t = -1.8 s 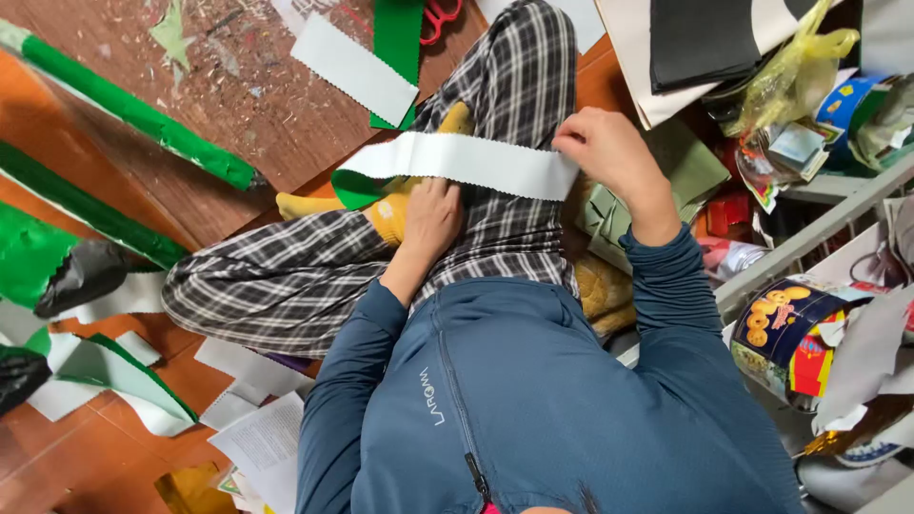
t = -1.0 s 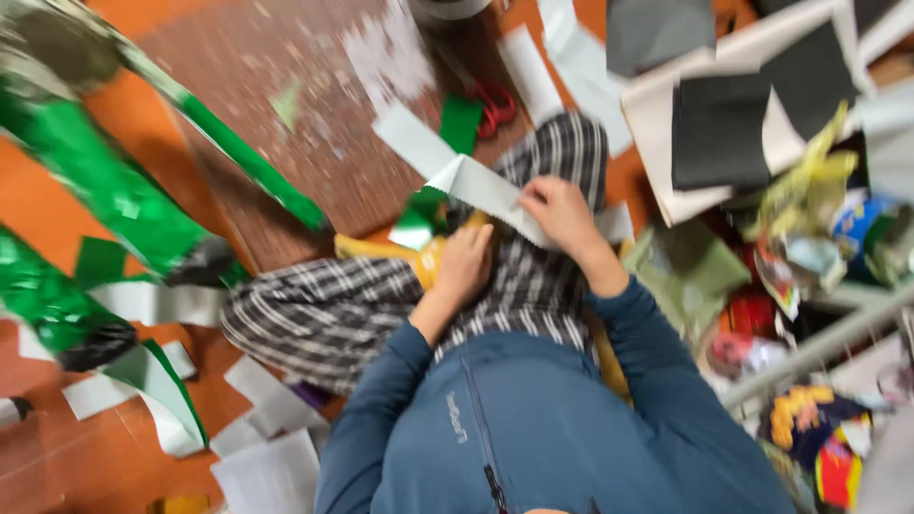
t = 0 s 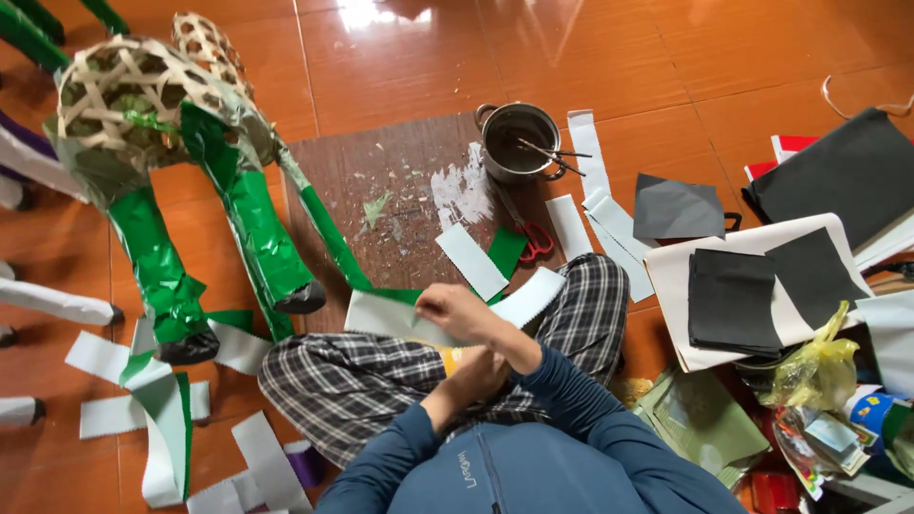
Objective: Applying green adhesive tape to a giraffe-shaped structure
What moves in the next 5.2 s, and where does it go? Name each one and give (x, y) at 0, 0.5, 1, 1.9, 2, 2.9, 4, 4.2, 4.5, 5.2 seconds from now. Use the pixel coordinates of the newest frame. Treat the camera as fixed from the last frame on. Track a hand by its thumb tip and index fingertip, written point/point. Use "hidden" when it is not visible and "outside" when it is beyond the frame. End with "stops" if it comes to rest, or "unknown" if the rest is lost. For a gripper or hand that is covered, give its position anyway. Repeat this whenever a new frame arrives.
green and white paper strip: (428, 323) (434, 298) (448, 335) (416, 284) (419, 282) (435, 263) (432, 253) stops
green and white paper strip: hidden hidden hidden (411, 272) (416, 272) hidden hidden hidden hidden (407, 297)
thin wooden glue brush: (551, 156) (551, 156) (551, 156) (551, 156) (551, 156) (563, 148) (507, 175) (504, 238) (432, 225) (448, 297)
left hand: (506, 358)/(509, 353) (437, 304)/(440, 282) (444, 326)/(446, 324) (411, 281)/(417, 283) (407, 280)/(414, 273) (436, 298)/(424, 289) (430, 300)/(422, 294) (433, 300)/(424, 293) (446, 314)/(436, 306) (436, 297)/(435, 292)
right hand: (417, 313)/(418, 313) (447, 304)/(447, 302) (446, 318)/(455, 324) (438, 293)/(435, 256) (421, 314)/(423, 282) (578, 169)/(575, 156) (532, 215)/(522, 208) (516, 240)/(506, 234) (473, 248)/(459, 238) (503, 328)/(483, 315)

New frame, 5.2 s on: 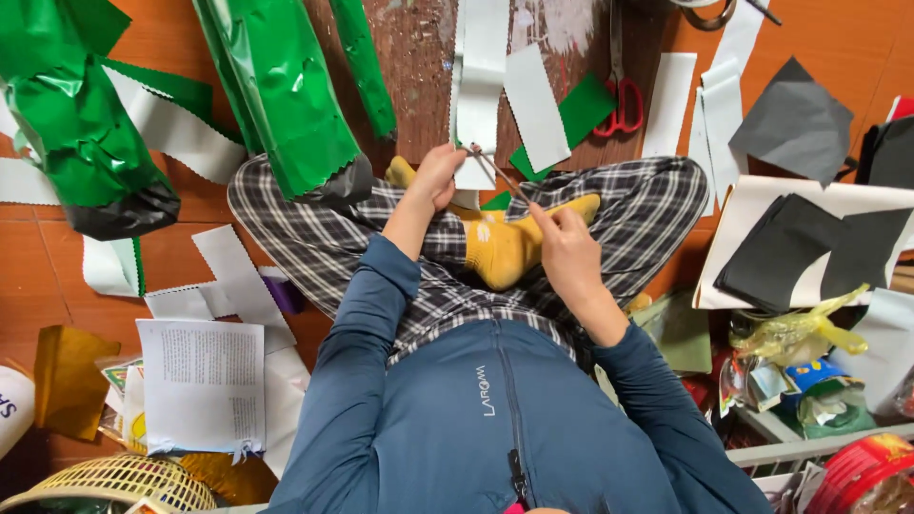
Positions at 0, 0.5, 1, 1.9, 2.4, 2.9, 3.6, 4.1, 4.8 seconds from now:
green and white paper strip: (480, 83) (470, 82) (471, 84) (486, 103) (499, 79) (447, 167) outside outside outside
thin wooden glue brush: (507, 178) (511, 218) (539, 219) (528, 37) outside (738, 42) stops
left hand: (473, 150)/(471, 139) (456, 130)/(464, 127) (457, 131)/(462, 124) (480, 173)/(467, 170) (491, 164)/(490, 145) (412, 131)/(453, 102) outside outside outside
right hand: (548, 228)/(531, 206) (535, 252)/(523, 231) (555, 242)/(544, 220) (540, 95)/(531, 63) (713, 4)/outside (472, 250)/(462, 249) outside outside outside

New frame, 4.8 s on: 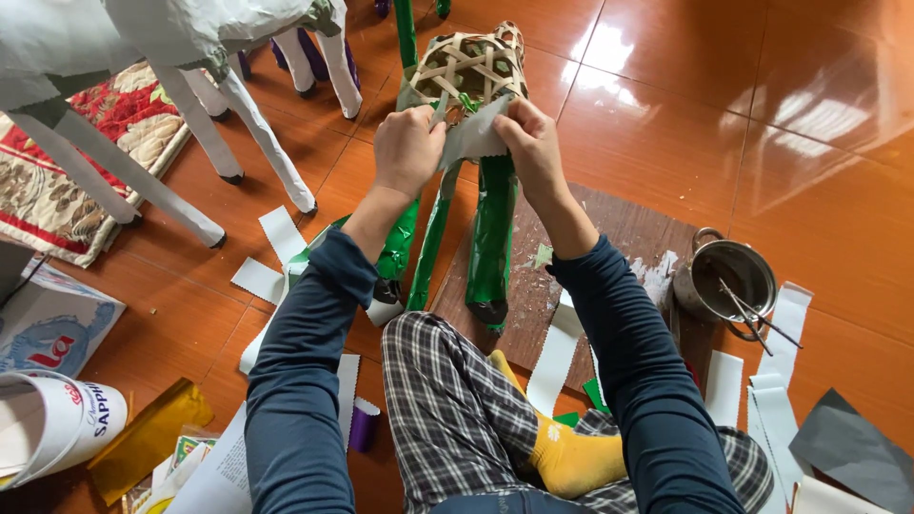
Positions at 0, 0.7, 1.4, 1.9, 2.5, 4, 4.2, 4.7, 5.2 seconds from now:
green and white paper strip: (468, 136) (491, 126) (437, 96) (434, 101) (446, 110) (495, 148) stops
left hand: (444, 127)/(432, 133) (466, 122)/(463, 129) (420, 83)/(427, 81) (417, 86)/(422, 93) (440, 79)/(437, 74) (603, 512)/(601, 494) outside/(603, 501) outside outside
right hand: (492, 121)/(498, 131) (512, 115)/(508, 122) (464, 122)/(466, 102) (467, 122)/(469, 107) (467, 128)/(466, 112) (575, 399)/(580, 391) (546, 388)/(565, 377) (556, 377)/(564, 375) (553, 374)/(567, 356)

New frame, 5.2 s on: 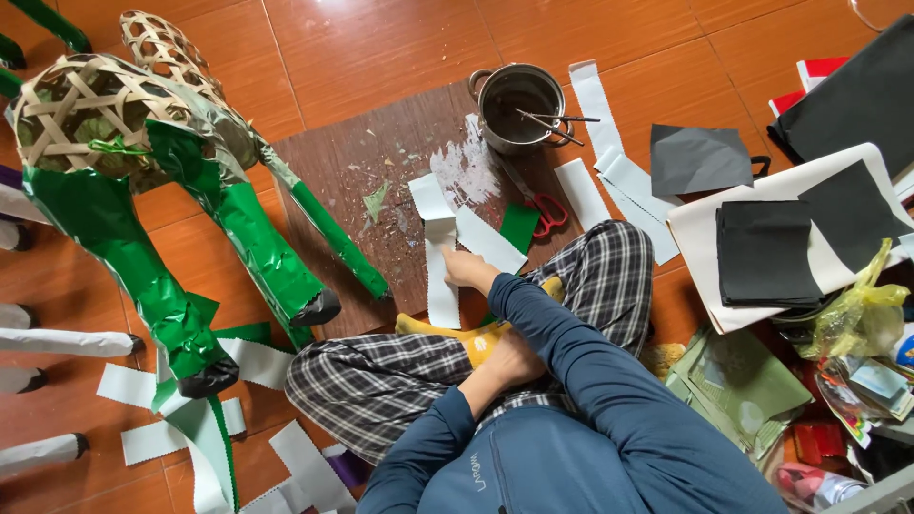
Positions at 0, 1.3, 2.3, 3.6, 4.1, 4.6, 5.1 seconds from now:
thin wooden glue brush: (550, 127) (550, 127) (550, 127) (550, 127) (550, 127) (543, 118) (512, 137)
left hand: (563, 350)/(544, 349) (554, 338)/(542, 350) (559, 333)/(545, 346) (554, 330)/(540, 346) (556, 340)/(548, 329) (559, 342)/(547, 315) (555, 337)/(549, 318)
right hand: (445, 277)/(446, 253) (446, 283)/(449, 266) (442, 275)/(449, 264) (444, 274)/(451, 264) (462, 246)/(457, 239) (547, 138)/(557, 116) (543, 170)/(527, 149)

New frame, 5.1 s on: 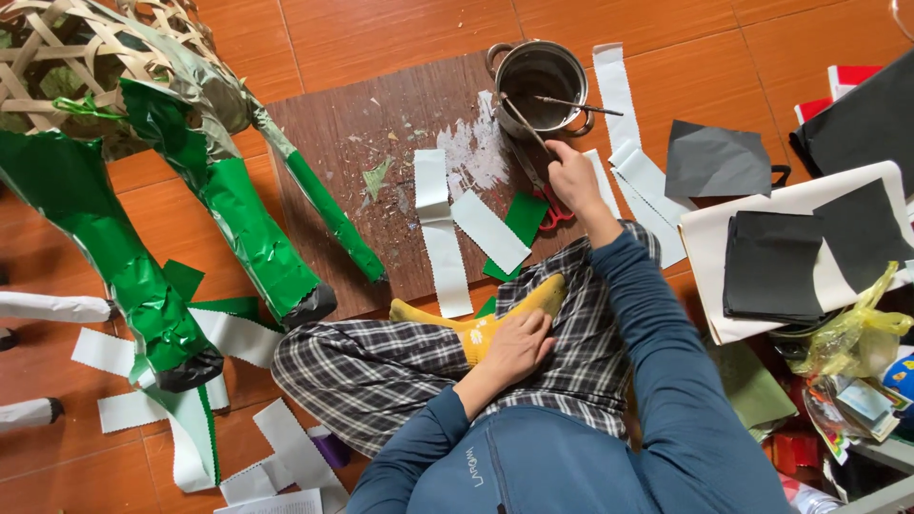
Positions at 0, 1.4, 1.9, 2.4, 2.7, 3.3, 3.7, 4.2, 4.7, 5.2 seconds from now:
thin wooden glue brush: (528, 127) (419, 175) (439, 196) (469, 243) (438, 195) (455, 145) (562, 114) (526, 154) (467, 249) (460, 247)
left hand: (555, 339)/(549, 319) (543, 345)/(530, 341) (538, 350)/(527, 341) (538, 344)/(527, 337) (542, 357)/(530, 347) (543, 353)/(533, 347) (546, 355)/(537, 329) (542, 348)/(539, 327) (537, 351)/(534, 329) (533, 350)/(527, 332)
right hand: (558, 166)/(543, 141) (460, 199)/(440, 182) (482, 235)/(462, 207) (520, 256)/(494, 248) (473, 214)/(463, 208) (467, 169)/(459, 145) (561, 132)/(559, 136) (546, 173)/(539, 178) (507, 249)/(499, 243) (500, 249)/(493, 244)

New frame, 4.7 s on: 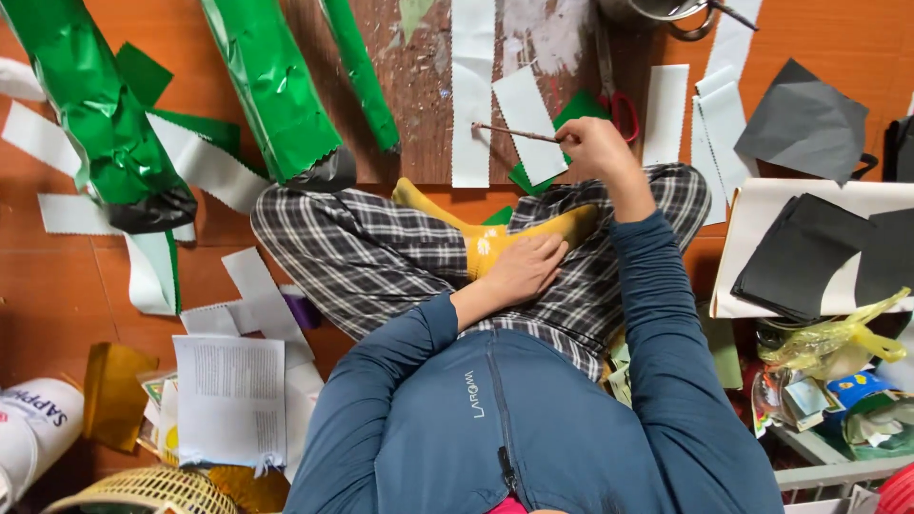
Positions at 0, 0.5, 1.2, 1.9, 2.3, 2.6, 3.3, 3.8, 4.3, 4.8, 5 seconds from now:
green and white paper strip: (471, 86) (471, 86) (469, 53) (463, 47) (477, 18) (499, 49) (514, 166) (356, 62) (337, 84) (280, 63) (231, 81)
thin wooden glue brush: (520, 134) (512, 130) (531, 95) (492, 171) (676, 23) (690, 1) stops
woven bamboo giraffe frame with green legs: (179, 64) (179, 64) (179, 64) (179, 64) (179, 64) (179, 64) outside outside outside stops
left hand: (559, 269)/(564, 246) (559, 268)/(559, 248) (476, 150)/(459, 136) (469, 113)/(473, 116) (480, 107)/(483, 102) (496, 121)/(491, 99) (232, 41)/(249, 8) (237, 158)/(325, 147) (282, 90)/(335, 38) (211, 35)/(224, 7) (179, 56)/(221, 25)
right hand: (563, 148)/(556, 138) (555, 145)/(550, 137) (555, 136)/(550, 125) (524, 216)/(512, 197) (672, 89)/(672, 65) (590, 67)/(614, 63) (556, 131)/(561, 130) (410, 29)/(422, 33) (446, 51)/(447, 57) (468, 1)/(474, 11) outside

